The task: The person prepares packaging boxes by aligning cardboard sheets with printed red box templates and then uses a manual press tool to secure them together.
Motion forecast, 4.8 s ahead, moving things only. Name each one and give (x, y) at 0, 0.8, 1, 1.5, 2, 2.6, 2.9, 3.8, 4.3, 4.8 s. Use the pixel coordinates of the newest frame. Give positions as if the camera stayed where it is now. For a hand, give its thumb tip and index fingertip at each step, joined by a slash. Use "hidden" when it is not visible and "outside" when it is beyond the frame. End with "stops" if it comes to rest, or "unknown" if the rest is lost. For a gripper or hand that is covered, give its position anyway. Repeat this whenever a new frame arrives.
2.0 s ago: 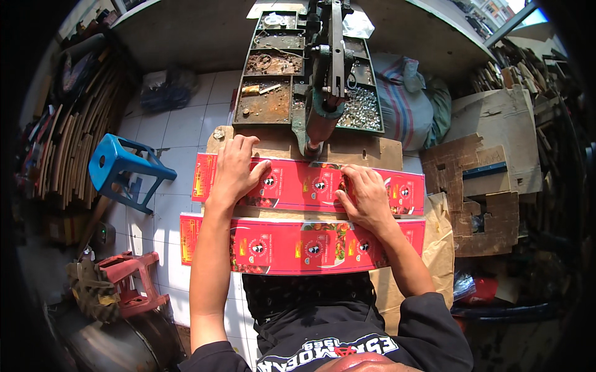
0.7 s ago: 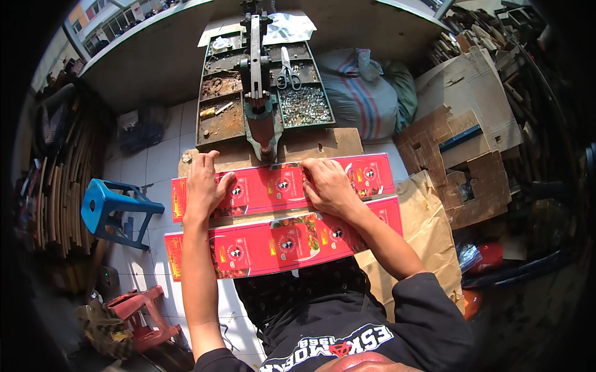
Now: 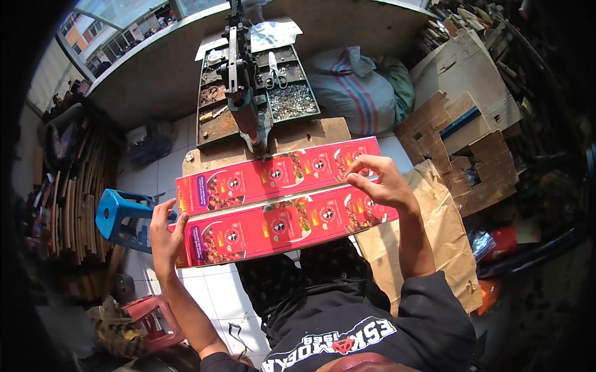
left hand: (187, 212)/(176, 200) (226, 283)/(218, 278) (244, 297)/(236, 292) (245, 317)/(238, 313) outside outside (215, 290)/(217, 282) (170, 250)/(167, 245) (187, 236)/(182, 224) (197, 230)/(194, 222)
right hand: (349, 180)/(351, 178) (503, 271)/(471, 286) (487, 252)/(463, 268) (377, 225)/(370, 228) (319, 259)/(314, 250) (318, 260)/(312, 251) (363, 197)/(367, 182) (403, 194)/(409, 184) (424, 185)/(430, 178) (312, 111)/(313, 106)

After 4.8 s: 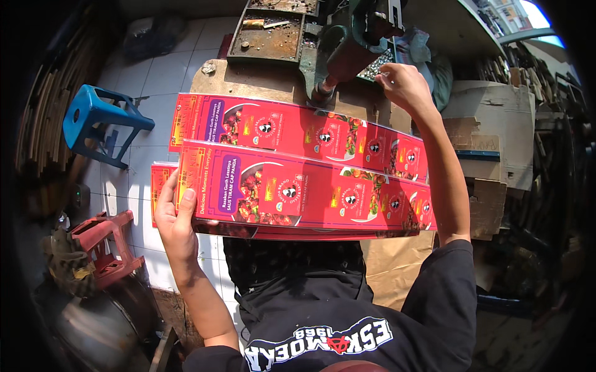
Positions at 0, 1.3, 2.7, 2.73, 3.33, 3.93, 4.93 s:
red printed packaging strip with grey backing: (321, 197) (317, 192) (318, 191) (319, 194) (309, 283) (345, 203) (350, 186)
left hand: (189, 187)/(182, 168) (191, 188)/(183, 165) (185, 195)/(180, 168) (183, 197)/(178, 169) (194, 286)/(204, 264) (256, 153)/(258, 131) (294, 123)/(296, 104)
right hand: (381, 78)/(384, 72) (383, 66)/(382, 61) (368, 140)/(365, 118) (371, 154)/(366, 131) (367, 286)/(339, 283) (372, 265)/(341, 269) (396, 229)/(398, 207)

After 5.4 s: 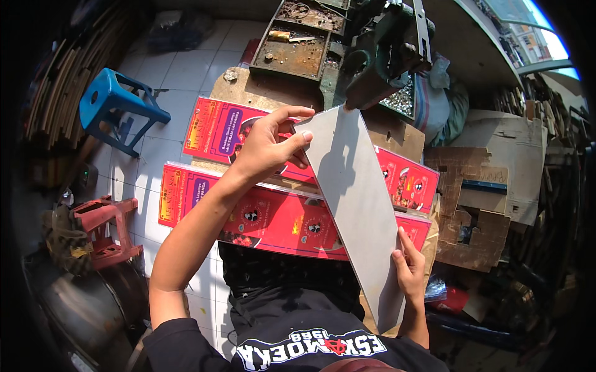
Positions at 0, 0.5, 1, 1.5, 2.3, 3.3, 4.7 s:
red printed packaging strip with grey backing: (358, 205) (358, 204) (359, 204) (358, 204) (357, 208) (349, 211) (352, 251)
left hand: (310, 136)/(313, 115) (311, 135)/(314, 114) (311, 134)/(314, 113) (309, 132)/(311, 114) (307, 132)/(310, 116) (301, 137)/(308, 129) (297, 207)/(310, 198)
right hand: (395, 250)/(401, 229) (395, 250)/(401, 228) (395, 249)/(400, 228) (394, 248)/(399, 226) (390, 249)/(395, 228) (401, 87)/(398, 84) (354, 135)/(350, 129)

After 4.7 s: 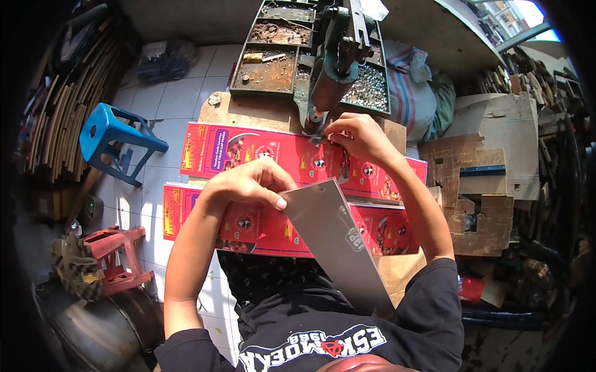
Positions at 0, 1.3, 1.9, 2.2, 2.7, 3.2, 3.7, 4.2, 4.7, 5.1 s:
red printed packaging strip with grey backing: (343, 246) (344, 242) (362, 241) (390, 253) (438, 271) (374, 224) (360, 195) (360, 194) (359, 196) (358, 199)
left hand: (284, 211)/(297, 201) (288, 207)/(307, 193) (309, 193)/(319, 180) (332, 203)/(346, 199) (365, 213)/(380, 207) (324, 146)/(324, 135) (309, 124)/(309, 114) (309, 121)/(311, 113) stops
right hand: (334, 138)/(329, 134) (368, 152)/(356, 145) (386, 263)/(395, 237) (429, 289)/(431, 288) (447, 288)/(459, 293) (397, 238)/(406, 210) (386, 218)/(393, 192) (387, 215)/(394, 189) (386, 215)/(391, 189) (383, 211)/(389, 187)

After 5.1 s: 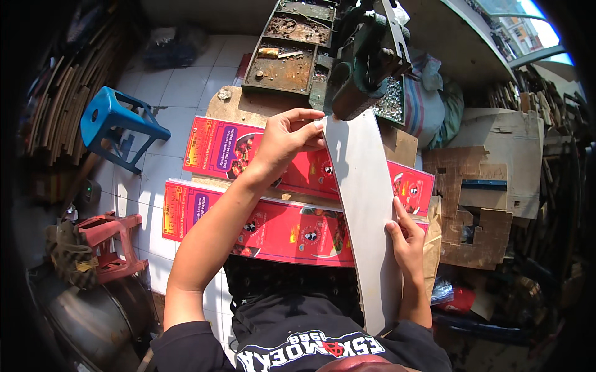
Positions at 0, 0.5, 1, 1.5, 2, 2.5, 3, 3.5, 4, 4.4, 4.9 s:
red printed packaging strip with grey backing: (366, 209) (365, 212) (357, 225) (335, 226) (370, 231) (386, 214) (381, 209) (345, 191) (322, 164) stops
left hand: (322, 123)/(325, 116) (319, 125)/(321, 118) (325, 142)/(331, 136) (325, 146)/(334, 137) (306, 146)/(336, 136) (308, 205)/(316, 162) (299, 198)/(300, 164) (200, 222)/(190, 208) (207, 258)/(204, 250) (199, 257)/(197, 251) (203, 234)/(182, 219)
right hand: (388, 222)/(396, 199) (389, 224)/(396, 200) (406, 294)/(362, 253) (343, 336)/(352, 281) (374, 306)/(398, 268) (399, 268)/(422, 250) (401, 262)/(418, 242) (367, 242)/(362, 212) (368, 208)/(379, 177) (412, 229)/(432, 216) (396, 257)/(428, 248)

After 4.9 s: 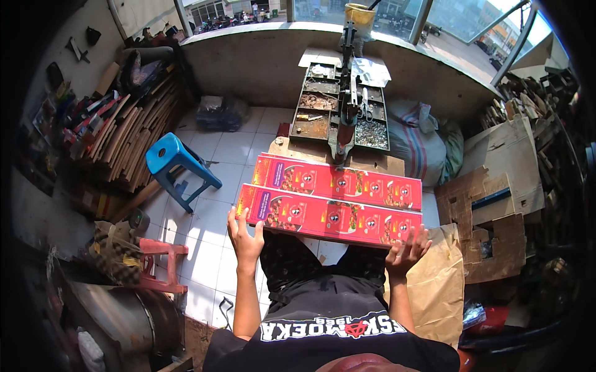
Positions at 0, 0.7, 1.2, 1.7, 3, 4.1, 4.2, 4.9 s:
left hand: (259, 224)/(246, 211) (265, 204)/(254, 190) (273, 199)/(265, 188) (305, 236)/(309, 200) unknown
right hand: (396, 238)/(417, 224) (389, 234)/(400, 222) (387, 236)/(398, 225) (415, 228)/(419, 223) stops

